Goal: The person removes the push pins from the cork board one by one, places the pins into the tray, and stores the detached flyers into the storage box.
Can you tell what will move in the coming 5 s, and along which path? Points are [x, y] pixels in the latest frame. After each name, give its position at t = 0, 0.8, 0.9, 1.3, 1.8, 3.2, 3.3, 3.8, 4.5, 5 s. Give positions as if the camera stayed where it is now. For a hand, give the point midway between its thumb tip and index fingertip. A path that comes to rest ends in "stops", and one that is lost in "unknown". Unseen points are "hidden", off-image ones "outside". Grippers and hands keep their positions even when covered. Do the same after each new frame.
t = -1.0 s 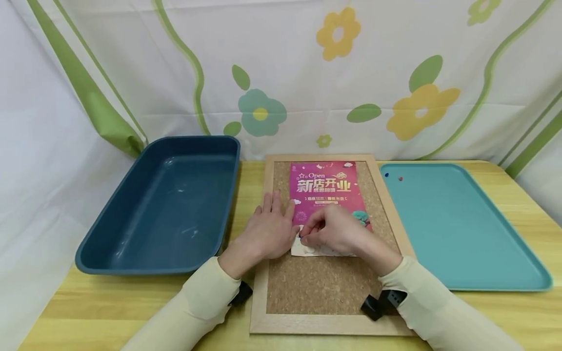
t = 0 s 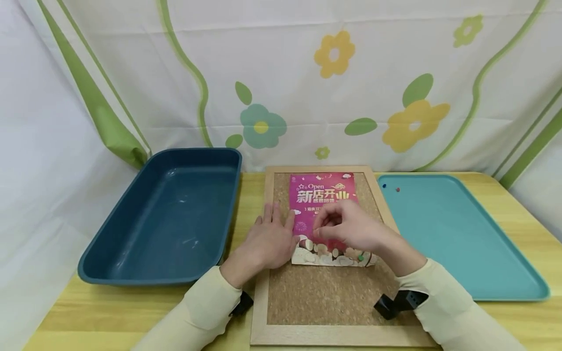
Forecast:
right hand: [315, 236] [352, 200] [355, 197] [374, 190] [390, 197] [382, 200] [378, 201] [377, 204] [373, 206] [360, 240]

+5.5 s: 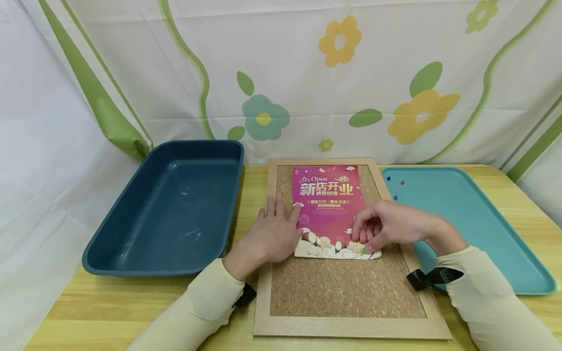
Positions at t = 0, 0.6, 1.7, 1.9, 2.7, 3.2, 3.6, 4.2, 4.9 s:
green push pin: [364, 251] [363, 251] hidden hidden hidden hidden hidden [365, 220] hidden
right hand: [362, 249] [363, 254] [365, 254] [365, 254] [366, 253] [366, 252] [369, 250] [368, 218] [382, 196]

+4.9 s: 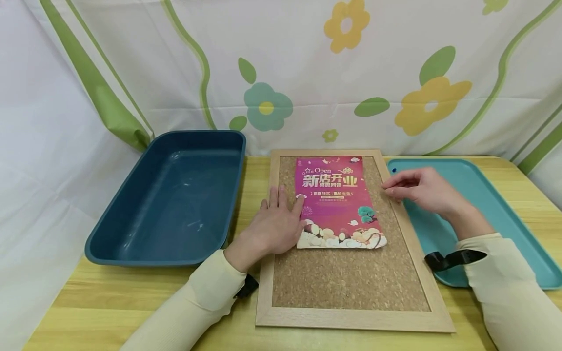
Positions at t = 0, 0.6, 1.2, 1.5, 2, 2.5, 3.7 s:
right hand: [387, 189] [394, 188] [398, 187] [401, 189] [406, 191] [416, 191] [376, 170]

